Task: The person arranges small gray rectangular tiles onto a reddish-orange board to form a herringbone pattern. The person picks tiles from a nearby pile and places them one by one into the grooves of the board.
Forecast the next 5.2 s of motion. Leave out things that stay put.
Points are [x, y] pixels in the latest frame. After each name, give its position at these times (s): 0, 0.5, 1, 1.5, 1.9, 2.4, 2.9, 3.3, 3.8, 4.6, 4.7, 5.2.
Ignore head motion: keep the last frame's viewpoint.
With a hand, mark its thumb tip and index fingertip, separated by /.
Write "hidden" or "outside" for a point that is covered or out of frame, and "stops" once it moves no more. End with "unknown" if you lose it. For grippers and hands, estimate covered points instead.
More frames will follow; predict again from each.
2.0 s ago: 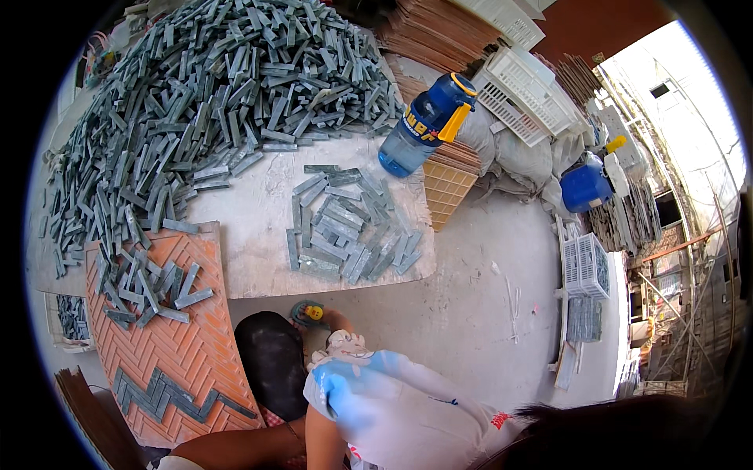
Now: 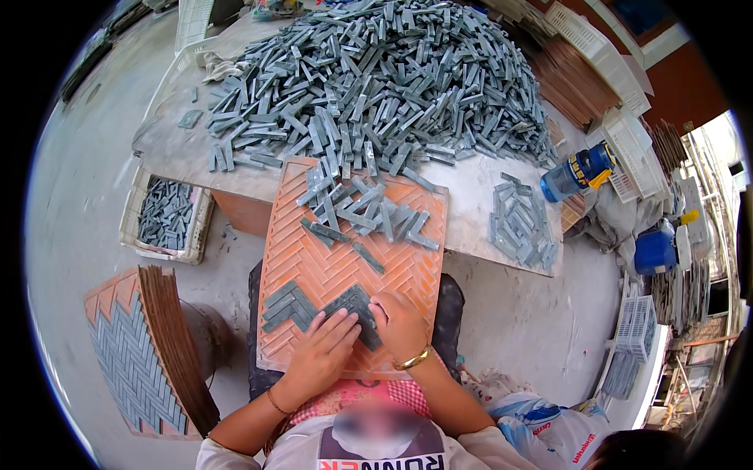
gray rectangular tile: [368, 258] [363, 254] [389, 315] [390, 311] [398, 304] stops
gray rectangular tile: [424, 241] [424, 241] [424, 241] [424, 241] [424, 241] [419, 305] [395, 312] stops
gray rectangular tile: [416, 226] [416, 226] [416, 226] [416, 226] [416, 226] [416, 226] [416, 226] [416, 226] [420, 233] [411, 323] [411, 323] [413, 330]
left hand: [346, 349]/[358, 329] [362, 343]/[369, 304] [358, 349]/[368, 308] [366, 361]/[373, 321] [372, 354]/[375, 321] [367, 353]/[373, 321] [365, 353]/[376, 322] [368, 352]/[376, 325] [369, 354]/[376, 324] [384, 359]/[392, 319] [384, 359]/[392, 319] [393, 359]/[404, 322]
right hand: [372, 305]/[375, 297] [370, 267]/[375, 250] [403, 320]/[401, 309] [400, 310]/[403, 304] [424, 254]/[431, 241] [430, 302]/[421, 301] [399, 309]/[404, 302] [420, 271]/[424, 258] [434, 242]/[427, 229] [418, 330]/[418, 322] stops

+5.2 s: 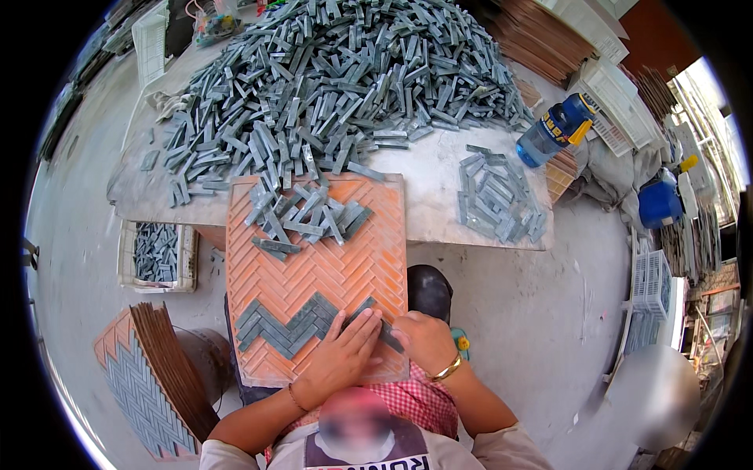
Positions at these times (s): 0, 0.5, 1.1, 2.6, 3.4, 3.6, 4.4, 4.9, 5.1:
gray rectangular tile: [358, 221] [358, 221] [355, 222] [389, 318] hidden hidden hidden hidden hidden
gray rectangular tile: hidden hidden hidden [340, 241] [357, 246] [386, 273] [386, 257] [386, 246] [386, 246]
gray rectangular tile: hidden hidden hidden hidden [352, 215] [352, 215] [360, 233] [378, 287] [377, 282]
left hand: [377, 361]/[380, 323] [382, 359]/[379, 313] [363, 370]/[354, 324] [375, 370]/[376, 326] [390, 359]/[389, 319] stops
right hand: [395, 332]/[398, 327] [368, 220]/[362, 215] [370, 223]/[368, 212] [396, 327]/[399, 318] [353, 263]/[366, 247] [392, 285]/[396, 271] [376, 241]/[370, 224] [395, 284]/[389, 271] [389, 281]/[384, 271]

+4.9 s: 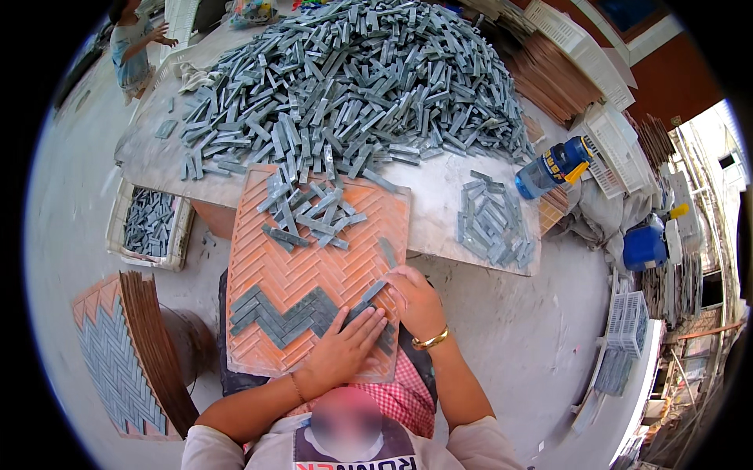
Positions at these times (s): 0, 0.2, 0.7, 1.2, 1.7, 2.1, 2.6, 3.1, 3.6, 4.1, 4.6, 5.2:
gray rectangular tile: [374, 290] [374, 285] [385, 300] [383, 305] [382, 308] [382, 308] hidden hidden hidden hidden hidden hidden
gray rectangular tile: [351, 221] [351, 221] [351, 221] [351, 221] [350, 213] [384, 276] [380, 294] [382, 295] [384, 297] hidden hidden hidden
gray rectangular tile: [333, 241] [333, 241] [333, 241] [333, 241] [335, 244] [336, 254] [349, 287] [375, 279] [392, 248] stops
gray rectangular tile: hidden hidden hidden hidden hidden [324, 244] [324, 244] [324, 244] [324, 244] [340, 262] [358, 288] [360, 299]
left hand: [376, 361]/[383, 320] [376, 361]/[383, 320] [373, 363]/[381, 321] [378, 362]/[383, 316] [329, 250]/[327, 230] [317, 257]/[321, 248] [330, 285]/[332, 284] [324, 287]/[328, 280] [309, 297]/[311, 287] [307, 301]/[309, 293] [315, 308]/[317, 300] [344, 334]/[350, 312]
right hand: [390, 289]/[387, 277] [384, 286]/[382, 275] [394, 308]/[393, 298] [385, 310]/[383, 300] [358, 226]/[356, 210] [398, 279]/[394, 275] [389, 300]/[391, 292] [380, 286]/[382, 272] [399, 260]/[403, 247] [350, 269]/[351, 258] [374, 282]/[369, 283] [366, 289]/[368, 283]

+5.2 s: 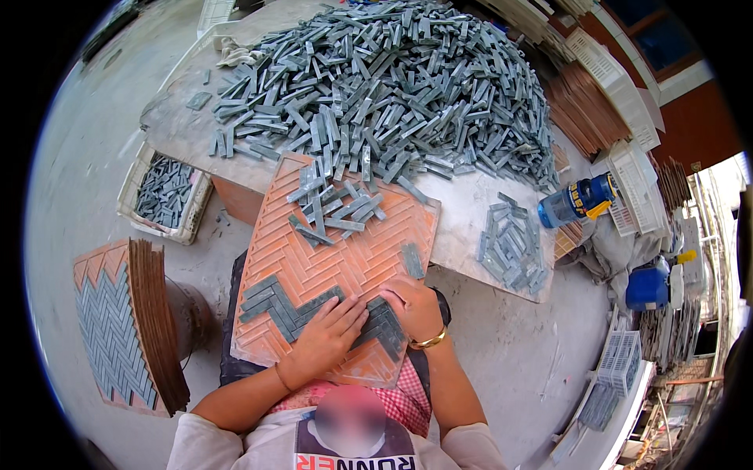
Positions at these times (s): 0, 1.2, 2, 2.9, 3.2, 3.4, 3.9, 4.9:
gray rectangular tile: [345, 224] [403, 258] hidden hidden hidden [417, 251] [417, 251] hidden
gray rectangular tile: hidden [364, 229] [361, 234] [387, 264] [421, 238] stops
gray rectangular tile: [314, 234] [314, 234] [317, 234] [315, 270] [345, 280] [343, 292] [346, 285] [301, 274]
left hand: [353, 334]/[363, 314] [353, 329]/[358, 312] [315, 262]/[321, 247] [299, 280]/[299, 270] [327, 290]/[334, 281] [330, 295]/[339, 283] [320, 299]/[325, 288] [254, 265]/[252, 252]
right hand: [383, 294]/[386, 288] [420, 267]/[422, 256] [372, 229]/[369, 218] [392, 264]/[394, 256] [416, 251]/[419, 236] [356, 294]/[351, 280] [352, 298]/[357, 284] [310, 291]/[311, 275]

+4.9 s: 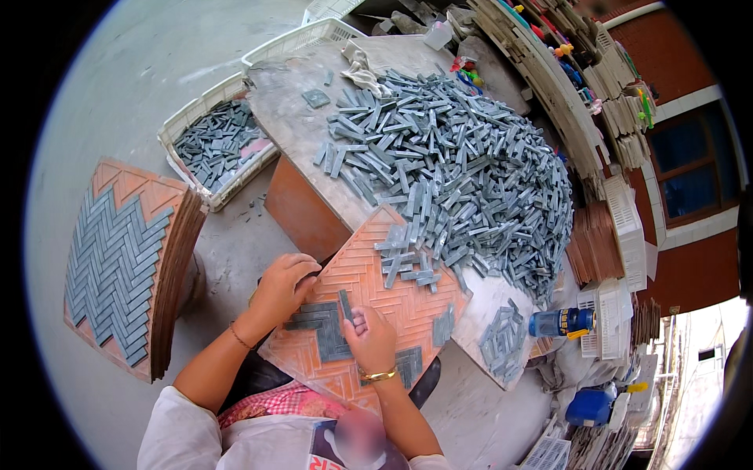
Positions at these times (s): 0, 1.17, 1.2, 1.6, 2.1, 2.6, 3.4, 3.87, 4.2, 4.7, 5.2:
gray rectangular tile: [346, 305] [366, 290] [363, 294] [349, 304] [346, 304] [340, 295] hidden hidden hidden hidden hidden
gray rectangular tile: hidden hidden hidden hidden hidden hidden [397, 261] [334, 285] [332, 286] [339, 285] [339, 285]
gray rectangular tile: hidden hidden hidden hidden hidden hidden hidden [391, 246] [391, 246] [382, 245] [343, 275]
left hand: [310, 281]/[315, 269] [344, 331]/[346, 294] [343, 331]/[345, 293] [338, 330]/[340, 295] [337, 329]/[340, 294] [293, 326]/[296, 302] [315, 328]/[319, 290] [318, 332]/[316, 290] [320, 328]/[314, 281] [324, 329]/[319, 282] unknown
right hand: [347, 322]/[354, 310] [366, 301]/[376, 294] [361, 307]/[371, 300] [352, 316]/[359, 308] [349, 318]/[355, 307] [355, 297]/[349, 291] [402, 264]/[407, 252] [349, 291]/[350, 280] [347, 288]/[344, 281] [394, 253]/[393, 243] [356, 267]/[357, 265]

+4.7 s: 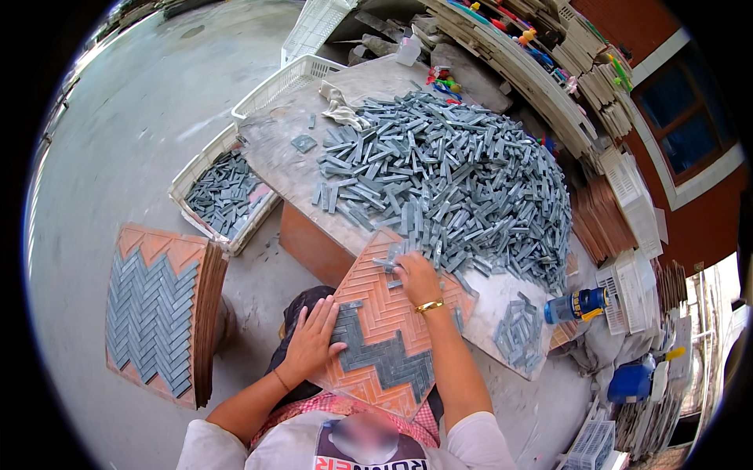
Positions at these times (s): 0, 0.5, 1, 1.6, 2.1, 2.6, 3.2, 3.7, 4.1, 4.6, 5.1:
gray rectangular tile: [386, 263] [354, 296] [356, 295] [356, 295] [356, 295] hidden hidden hidden hidden hidden hidden
gray rectangular tile: hidden [390, 257] [390, 257] [380, 264] [358, 289] [367, 287] stops
gray rectangular tile: hidden hidden hidden hidden hidden [400, 282] [386, 293] [362, 318] hidden hidden hidden
gray rectangular tile: hidden hidden hidden hidden hidden hidden hidden [414, 288] [414, 288] [408, 283] [360, 308]
right hand: [398, 269]/[396, 260] [366, 287]/[366, 285] [385, 273]/[390, 272] [387, 271]/[385, 270] [368, 282]/[368, 276] [413, 283]/[415, 273] [386, 292]/[386, 283] [364, 313]/[368, 308] [359, 320]/[361, 314] [395, 295]/[407, 291] [361, 320]/[366, 310]

